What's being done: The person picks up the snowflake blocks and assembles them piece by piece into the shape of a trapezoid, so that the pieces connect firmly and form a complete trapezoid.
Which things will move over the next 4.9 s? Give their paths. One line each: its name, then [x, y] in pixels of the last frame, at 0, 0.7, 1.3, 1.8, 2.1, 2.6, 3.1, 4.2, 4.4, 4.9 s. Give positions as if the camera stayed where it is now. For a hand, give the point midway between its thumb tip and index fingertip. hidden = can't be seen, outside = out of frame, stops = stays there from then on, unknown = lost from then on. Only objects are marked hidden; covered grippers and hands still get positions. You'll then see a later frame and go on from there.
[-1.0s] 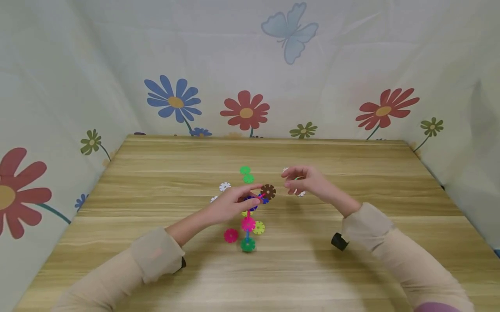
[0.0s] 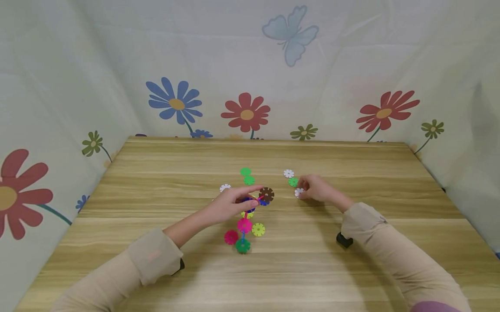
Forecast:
multicolored snowflake block chain: [248, 213] [248, 213] [246, 214] [245, 216] [243, 216] [241, 217] [241, 217] [235, 215] [233, 213] [231, 212]
white snowflake block: [299, 192] [289, 187] [281, 191] [277, 194] [276, 196] [273, 199] [271, 196] [262, 193] stops
left hand: [257, 194] [257, 193] [256, 194] [255, 196] [255, 199] [253, 200] [254, 199] [249, 196] [247, 195] [245, 194]
right hand: [292, 191] [284, 184] [277, 189] [275, 192] [274, 196] [272, 199] [270, 196] [260, 195] [260, 197] [261, 202]

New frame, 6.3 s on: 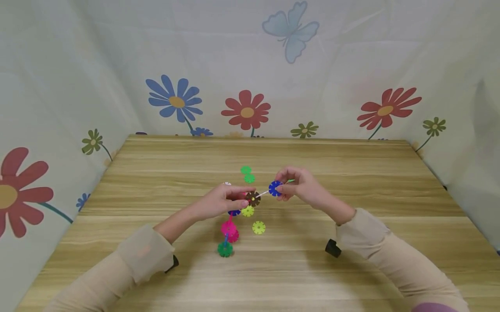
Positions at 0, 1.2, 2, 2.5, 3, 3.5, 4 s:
multicolored snowflake block chain: [234, 212] [234, 216] [240, 222] [234, 219] [224, 213] [223, 212] [230, 217]
white snowflake block: [264, 193] [263, 205] [260, 195] [249, 190] [245, 188] [241, 186] [238, 185]
blue snowflake block: [275, 188] [273, 201] [265, 188] [252, 181] [238, 176] stops
yellow snowflake block: [259, 227] [259, 227] [259, 227] [259, 227] [259, 227] [258, 227] [267, 219]
left hand: [248, 196] [249, 202] [257, 191] [250, 180] [238, 174] stops
right hand: [270, 185] [269, 197] [259, 183] [258, 182] [254, 216] [253, 226] [262, 217]

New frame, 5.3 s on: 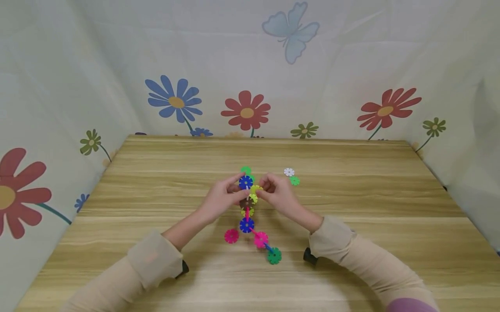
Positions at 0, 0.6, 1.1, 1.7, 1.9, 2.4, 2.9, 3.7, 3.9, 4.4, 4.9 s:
multicolored snowflake block chain: [247, 224] [254, 225] [269, 224] [264, 227] [264, 226] [264, 225] [264, 225] [266, 220] stops
blue snowflake block: [246, 183] [248, 184] [245, 190] [240, 195] [240, 195] [240, 194] [240, 194] [242, 193] [243, 194] [242, 195] [244, 198]
light green snowflake block: [295, 180] [295, 180] [295, 180] [294, 180] [293, 180] [293, 180] [293, 181] [270, 193] [267, 195] [266, 200] [265, 200]
left hand: [243, 181] [245, 181] [251, 190] [246, 196] [246, 195] [246, 194] [246, 194] [249, 194] [249, 195] [249, 195] [255, 196]
right hand: [253, 189] [252, 189] [251, 191] [275, 181] [282, 177] [288, 179] [289, 180] [265, 191] [263, 193] [263, 198] [262, 198]

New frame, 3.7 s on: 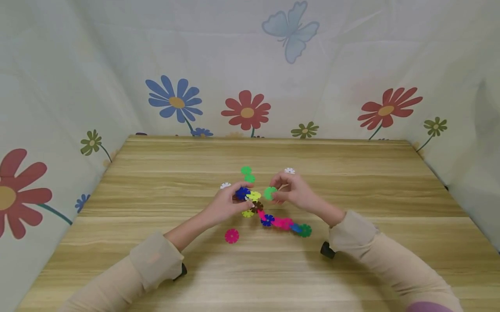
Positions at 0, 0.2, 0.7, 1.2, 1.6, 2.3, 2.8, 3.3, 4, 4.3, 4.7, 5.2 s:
multicolored snowflake block chain: [267, 220] [268, 220] [267, 221] [268, 222] [268, 228] [264, 226] [261, 227] [262, 227] [262, 227] [261, 223] [263, 216] [265, 210]
light green snowflake block: [270, 193] [268, 195] [267, 200] [266, 201] [266, 203] [262, 201] [260, 200] [260, 201] [261, 201] [260, 200] [261, 199] [265, 200]
white snowflake block: [290, 171] [290, 171] [290, 171] [290, 171] [290, 171] [290, 171] [290, 171] [288, 172] [291, 174] [285, 176] [279, 185] [276, 194]
left hand: [249, 195] [250, 195] [250, 195] [255, 196] [257, 202] [253, 199] [252, 199] [252, 198] [251, 198] [251, 197] [253, 197] [256, 198]
right hand: [266, 191] [264, 193] [264, 198] [262, 198] [262, 200] [262, 189] [281, 170] [283, 171] [285, 174] [280, 175] [274, 182] [272, 190]

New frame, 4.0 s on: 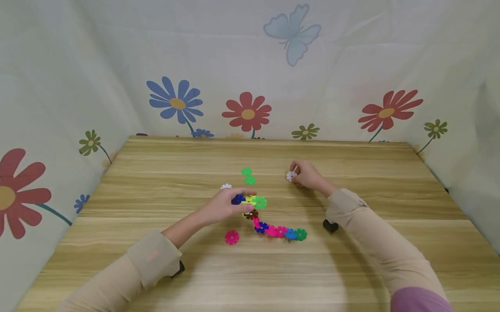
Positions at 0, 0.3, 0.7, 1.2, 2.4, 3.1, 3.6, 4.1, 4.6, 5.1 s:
multicolored snowflake block chain: [262, 228] [261, 224] [263, 218] [265, 212] [267, 214] [261, 204] [255, 200] [256, 201] [256, 201] [251, 205]
blue snowflake block: [237, 199] [237, 199] [239, 199] [242, 201] [243, 205] [234, 192] [231, 185] [231, 185] [230, 187] [228, 192]
yellow snowflake block: [249, 200] [249, 200] [249, 200] [253, 201] [254, 205] [241, 191] [238, 184] [238, 184] [238, 186] [236, 191]
light green snowflake block: [261, 203] [260, 202] [261, 200] [265, 201] [263, 202] [249, 186] [245, 180] [245, 181] [246, 182] [245, 189]
white snowflake block: [291, 176] [285, 177] [280, 186] [277, 196] [272, 201] [259, 183] [255, 178] [255, 179] [255, 180] [255, 185]
pink snowflake block: [232, 237] [232, 237] [232, 237] [232, 237] [232, 237] [232, 237] [232, 237] [231, 237] [236, 241] [257, 221]
left hand: [252, 199] [252, 198] [253, 199] [256, 200] [257, 204] [248, 191] [242, 183] [242, 183] [243, 184] [242, 191]
right hand: [285, 175] [280, 176] [275, 183] [272, 192] [268, 197] [264, 193] [239, 225] [227, 235] [232, 239] [254, 218]

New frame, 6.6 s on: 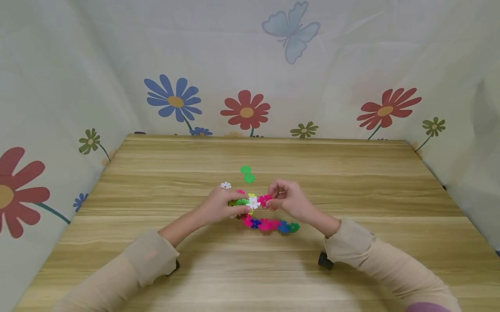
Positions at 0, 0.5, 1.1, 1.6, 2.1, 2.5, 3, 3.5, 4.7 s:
multicolored snowflake block chain: [255, 223] [252, 225] [248, 227] [239, 229] [236, 229] [237, 229] [237, 226] [241, 219] [244, 219]
light green snowflake block: [242, 202] [240, 203] [235, 204] [227, 204] [225, 204] [226, 204] [226, 203] [230, 200] [235, 206]
white snowflake block: [253, 202] [251, 203] [246, 205] [238, 205] [236, 206] [237, 205] [237, 203] [241, 199] [247, 205]
pink snowflake block: [265, 200] [261, 202] [257, 202] [250, 203] [248, 203] [248, 203] [249, 200] [251, 195] [257, 203]
light green snowflake block: [249, 179] [249, 179] [249, 179] [249, 179] [248, 179] [256, 181] [267, 186] [274, 187] [267, 199]
left hand: [247, 206] [247, 205] [242, 206] [236, 207] [233, 207] [234, 207] [235, 204] [238, 200] [243, 206]
right hand: [262, 200] [259, 200] [257, 183] [247, 175] [242, 179] [250, 181] [260, 187] [269, 185] [262, 195]

